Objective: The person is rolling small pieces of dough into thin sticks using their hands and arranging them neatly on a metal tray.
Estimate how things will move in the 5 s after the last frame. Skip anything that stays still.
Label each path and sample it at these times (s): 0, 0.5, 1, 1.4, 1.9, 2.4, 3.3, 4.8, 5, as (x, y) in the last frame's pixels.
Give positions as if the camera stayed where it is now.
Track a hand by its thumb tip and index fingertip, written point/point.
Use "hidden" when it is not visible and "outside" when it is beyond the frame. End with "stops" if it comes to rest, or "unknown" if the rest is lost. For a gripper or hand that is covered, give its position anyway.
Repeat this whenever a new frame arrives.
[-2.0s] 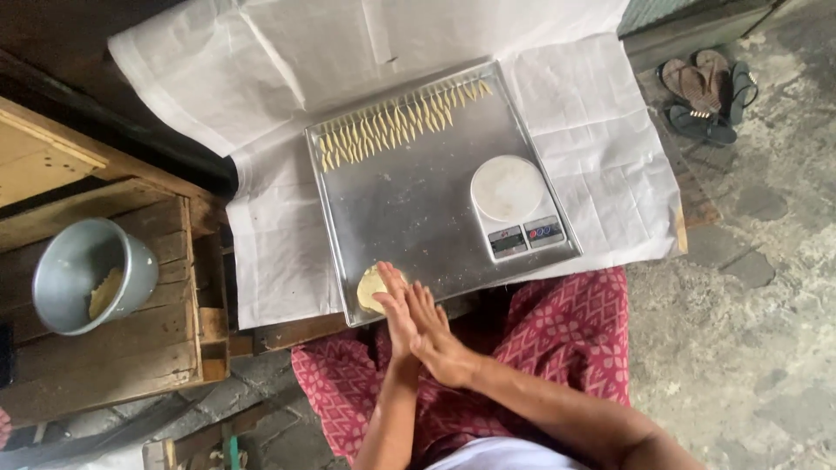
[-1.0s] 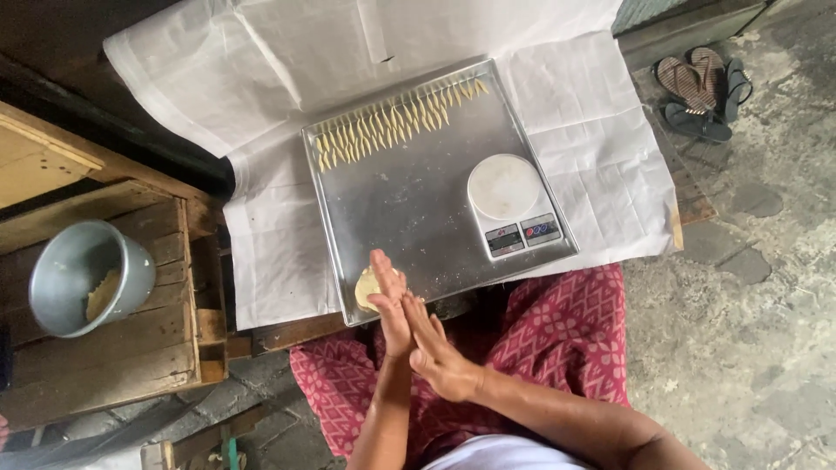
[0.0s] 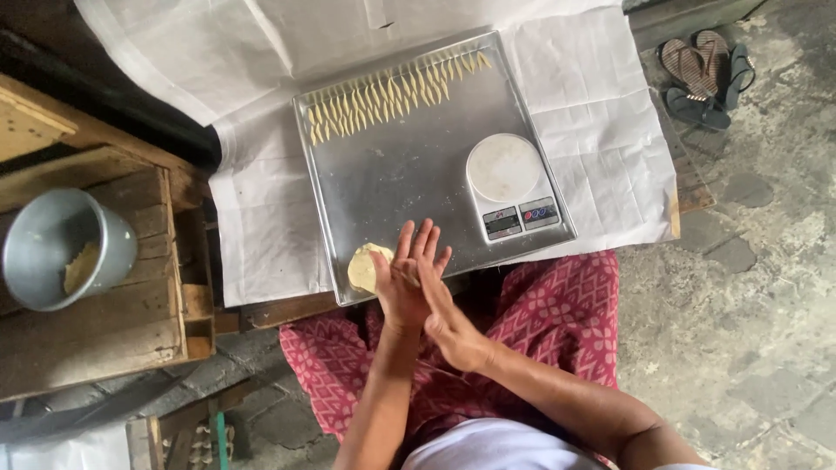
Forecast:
small tapered dough stick: (408, 278) hidden hidden hidden (411, 275) (412, 275) (414, 275) (467, 165) (463, 105)
left hand: (370, 255)/(407, 221) (378, 257)/(411, 224) (399, 256)/(397, 222) (379, 267)/(382, 225) (348, 266)/(400, 220) (371, 266)/(401, 223) (355, 255)/(403, 218) (412, 259)/(412, 250) (424, 264)/(422, 259)
right hand: (428, 317)/(418, 258) (424, 280)/(414, 274) (395, 303)/(405, 250) (414, 277)/(401, 238) (434, 280)/(427, 226) (395, 332)/(406, 260) (429, 288)/(431, 245) (464, 173)/(464, 170) (464, 119)/(465, 119)

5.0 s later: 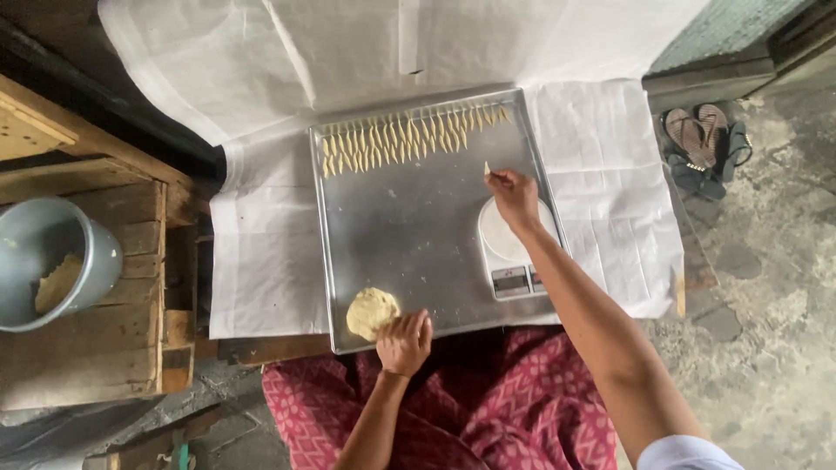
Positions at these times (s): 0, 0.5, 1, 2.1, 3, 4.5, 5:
small tapered dough stick: (487, 168) hidden hidden (471, 135) stops
left hand: (428, 320)/(427, 314) (424, 318)/(427, 311) (425, 317)/(427, 311) (410, 335)/(410, 343) (384, 312)/(385, 305) stops
right hand: (486, 181)/(486, 180) (480, 149)/(472, 151) (477, 146)/(470, 148) (395, 302)/(403, 292) (397, 316)/(402, 319) (396, 315)/(399, 318) (404, 311)/(398, 302)

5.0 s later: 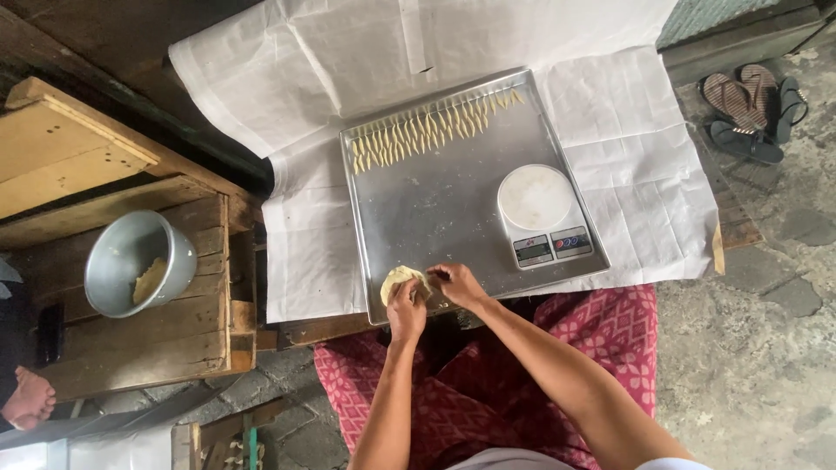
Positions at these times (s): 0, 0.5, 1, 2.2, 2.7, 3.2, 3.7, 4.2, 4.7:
small tapered dough stick: (430, 273) (431, 276) (431, 279) (434, 284) (432, 283) (503, 227) (530, 197) stops
left hand: (417, 292)/(418, 281) (417, 291)/(418, 280) (414, 290)/(418, 282) (431, 287)/(428, 281) (433, 283)/(428, 272) (433, 284)/(426, 273) (433, 286)/(426, 275) (435, 284)/(430, 273) (439, 286)/(438, 277)
right hand: (430, 284)/(425, 278) (428, 294)/(426, 294) (428, 282)/(429, 286) (434, 289)/(430, 286) (435, 288)/(431, 280) (496, 231)/(499, 223) (533, 198)/(528, 192) (506, 227)/(504, 226) (481, 282)/(480, 280)

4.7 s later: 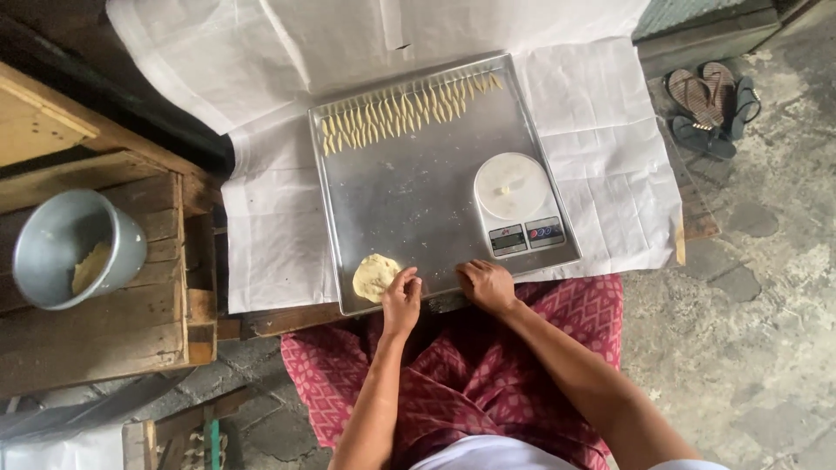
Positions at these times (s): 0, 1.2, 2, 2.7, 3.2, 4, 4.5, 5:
left hand: (415, 277)/(414, 268) (415, 276)/(414, 266) (404, 279)/(414, 246) (402, 291)/(394, 244) (402, 288)/(389, 251) (396, 292)/(374, 255) (392, 306)/(382, 263) (381, 308)/(370, 258)
right hand: (458, 274)/(457, 272) (495, 202)/(492, 199) (414, 271)/(424, 243) (408, 322)/(402, 268) (416, 281)/(404, 237) (426, 293)/(411, 250) (429, 313)/(414, 254) (420, 342)/(405, 273)

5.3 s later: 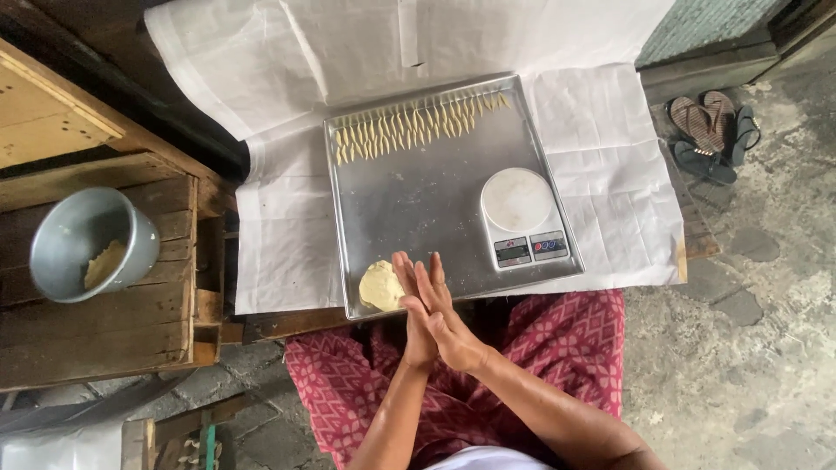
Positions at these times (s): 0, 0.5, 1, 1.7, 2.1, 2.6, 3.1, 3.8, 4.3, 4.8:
small tapered dough stick: hidden hidden hidden (429, 276) (434, 271) hidden hidden (429, 286) (480, 144) (480, 121)
left hand: (399, 295)/(392, 255) (395, 290)/(391, 250) (384, 285)/(395, 244) (375, 261)/(426, 223) (412, 265)/(437, 232) (402, 280)/(413, 236) (374, 285)/(399, 238) (389, 265)/(424, 239) (452, 277)/(445, 261) (458, 277)/(450, 265)
right hand: (432, 320)/(408, 274) (431, 334)/(424, 272) (420, 335)/(397, 276) (435, 282)/(432, 274) (445, 271)/(437, 274) (427, 322)/(425, 259) (411, 352)/(416, 280) (445, 299)/(447, 300) (480, 152)/(480, 152) (486, 122)/(480, 126)

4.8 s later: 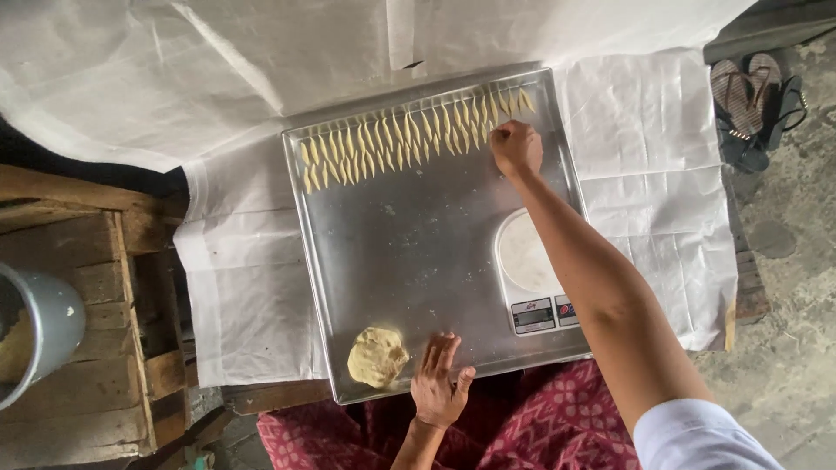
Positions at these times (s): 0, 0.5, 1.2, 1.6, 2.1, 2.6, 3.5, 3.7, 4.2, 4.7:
small pinch of dough: hidden hidden hidden hidden hidden hidden hidden hidden (417, 336) (428, 374)
left hand: (471, 371)/(457, 338) (470, 370)/(456, 338) (391, 365)/(381, 348) (381, 355)/(378, 343) (387, 347)/(378, 340) (388, 350)/(376, 342) (388, 350)/(378, 342) (388, 351)/(378, 342) (386, 354)/(377, 346) (428, 375)/(424, 368)
right hand: (501, 135)/(491, 138) (494, 144)/(495, 148) (408, 354)/(406, 335) (413, 361)/(409, 349) (401, 355)/(397, 352) (399, 360)/(399, 358) (416, 353)/(409, 352) (417, 354)/(405, 355) (409, 344)/(408, 348) (427, 363)/(422, 368)

